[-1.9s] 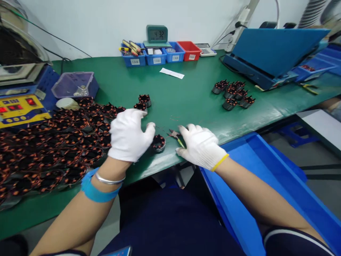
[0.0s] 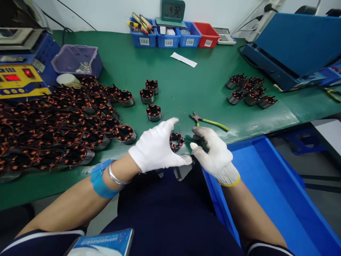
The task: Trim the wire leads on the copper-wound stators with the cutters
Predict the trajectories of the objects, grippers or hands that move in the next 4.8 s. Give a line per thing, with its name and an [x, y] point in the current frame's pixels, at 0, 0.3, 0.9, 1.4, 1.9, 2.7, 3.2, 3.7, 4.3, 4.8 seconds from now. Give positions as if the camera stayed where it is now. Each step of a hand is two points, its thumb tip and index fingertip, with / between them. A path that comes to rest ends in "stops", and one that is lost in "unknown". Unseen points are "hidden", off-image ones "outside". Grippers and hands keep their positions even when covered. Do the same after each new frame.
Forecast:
copper-wound stator: [176, 142] [173, 138] [169, 131] [171, 131] [170, 133] [169, 136] [169, 135] [172, 135] [173, 140] [173, 139]
left hand: [187, 153]/[175, 117] [178, 144]/[174, 115] [179, 134]/[167, 109] [178, 139]/[171, 108] [175, 144]/[172, 107] [172, 145]/[173, 110] [176, 144]/[177, 122] [178, 142]/[178, 133] [179, 143]/[179, 138] [178, 141]/[179, 141]
right hand: [194, 142]/[192, 129] [185, 133]/[183, 128] [181, 131]/[186, 140] [186, 128]/[190, 136] [176, 126]/[177, 127] [175, 143]/[174, 136] [179, 139]/[177, 140] [191, 129]/[196, 121] [186, 135]/[190, 140] [184, 139]/[184, 138]

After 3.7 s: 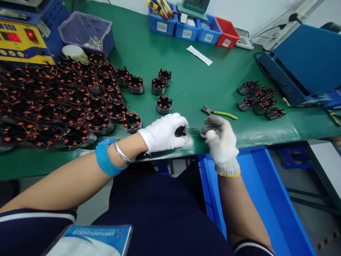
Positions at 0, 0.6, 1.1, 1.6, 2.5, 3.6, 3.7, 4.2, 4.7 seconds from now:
copper-wound stator: [181, 131] [181, 136] [180, 136] [181, 136] [201, 139] [194, 152] [192, 153] [191, 149] [177, 129]
left hand: [185, 139]/[186, 130] [186, 140]/[186, 135] [185, 138]/[185, 138] [184, 139]/[185, 135] [204, 153]/[201, 136] [200, 164]/[201, 150] [195, 163]/[198, 150] [197, 158]/[198, 139] [185, 137]/[182, 122]
right hand: [202, 128]/[206, 121] [195, 133]/[197, 139] [193, 137]/[192, 136] [183, 139]/[188, 143] [207, 149]/[205, 153] [204, 164]/[204, 172] [205, 160]/[203, 169] [207, 158]/[200, 150] [211, 140]/[226, 112]

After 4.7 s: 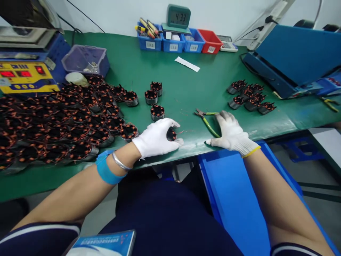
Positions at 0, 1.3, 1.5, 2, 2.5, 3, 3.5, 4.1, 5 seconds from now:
green-handled wire cutters: [207, 117] [188, 149] [187, 148] [186, 148] [187, 140] [190, 123] stops
copper-wound stator: [171, 134] [169, 130] [170, 130] [169, 130] [164, 132] [164, 132] [220, 113] [238, 103] [234, 103]
copper-wound stator: [158, 112] [158, 112] [158, 112] [158, 112] [158, 112] [158, 118] [157, 119] [162, 127] [173, 136]
left hand: [180, 140]/[176, 127] [173, 129]/[173, 131] [173, 129]/[173, 131] [173, 129]/[172, 131] [164, 118]/[164, 103] [165, 118]/[158, 124] [162, 123]/[156, 125] [169, 129]/[158, 131] [174, 149]/[175, 122]
right hand: [207, 141]/[218, 113] [191, 162]/[182, 145] [186, 161]/[180, 145] [184, 160]/[180, 146] [186, 150]/[181, 139] [172, 142]/[177, 119] [214, 116]/[219, 116] [230, 106]/[229, 107] [189, 150]/[187, 140]

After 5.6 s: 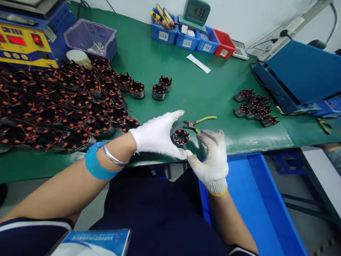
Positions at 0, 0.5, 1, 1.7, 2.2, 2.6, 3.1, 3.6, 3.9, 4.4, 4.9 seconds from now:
copper-wound stator: [181, 137] [180, 137] [180, 137] [177, 136] [178, 136] [180, 138] [180, 139] [181, 138] [179, 139] [182, 144] [183, 147]
left hand: [188, 156]/[183, 112] [185, 146]/[186, 117] [184, 147]/[184, 114] [175, 144]/[185, 109] [176, 145]/[189, 112] [183, 150]/[187, 116] [185, 149]/[181, 133] [186, 148]/[184, 137] [186, 152]/[184, 136] [187, 150]/[187, 144] [187, 147]/[185, 148]
right hand: [189, 151]/[197, 136] [201, 151]/[200, 152] [202, 144]/[200, 140] [186, 141]/[180, 129] [187, 143]/[187, 142] [190, 156]/[201, 145] [193, 147]/[194, 154] [185, 153]/[196, 123] [188, 147]/[185, 147] [194, 149]/[191, 155] [190, 145]/[192, 150]

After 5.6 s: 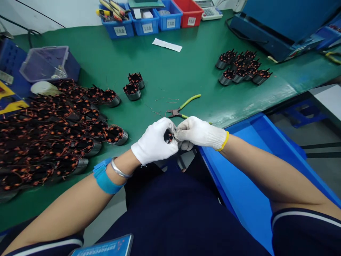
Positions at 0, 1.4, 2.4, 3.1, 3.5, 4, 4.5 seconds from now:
green-handled wire cutters: [182, 112] [182, 112] [182, 112] [182, 112] [182, 112] [186, 113] [184, 137]
copper-wound stator: [169, 136] [187, 138] [177, 151] [172, 140] [156, 127] stops
left hand: [173, 140]/[173, 135] [185, 153]/[187, 135] [185, 162]/[188, 147] [179, 148]/[176, 134] [160, 135]/[159, 127] [163, 124]/[162, 127] [165, 123]/[164, 126]
right hand: [174, 138]/[179, 141] [196, 146]/[196, 151] [188, 157]/[192, 165] [207, 141]/[202, 140] [192, 132]/[186, 96] [195, 116]/[194, 110] [187, 155]/[179, 146]

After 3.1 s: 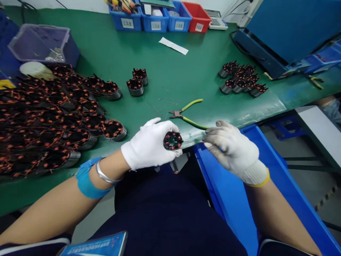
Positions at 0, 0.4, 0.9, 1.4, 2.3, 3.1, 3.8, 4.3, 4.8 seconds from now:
green-handled wire cutters: [183, 114] [183, 114] [188, 115] [188, 139] [185, 131] [182, 114] stops
copper-wound stator: [173, 141] [157, 126] [158, 124] [158, 124] [156, 120] [219, 92] hidden hidden hidden
copper-wound stator: [114, 130] [114, 130] [114, 130] [114, 130] [114, 130] [114, 130] [154, 130] [154, 132] [162, 130]
left hand: [179, 149]/[177, 135] [160, 135]/[160, 126] [164, 124]/[163, 127] [167, 123]/[165, 126] [167, 118]/[163, 117] [161, 108]/[154, 98] [178, 135]/[166, 121] [150, 139]/[151, 135] [166, 138]/[161, 103]
right hand: [206, 145]/[201, 143] [191, 134]/[189, 99] [196, 120]/[194, 114] [188, 157]/[180, 148] [182, 144]/[180, 137] [212, 96]/[219, 89] [184, 96]/[186, 87] [194, 124]/[191, 114] [175, 131]/[173, 122]

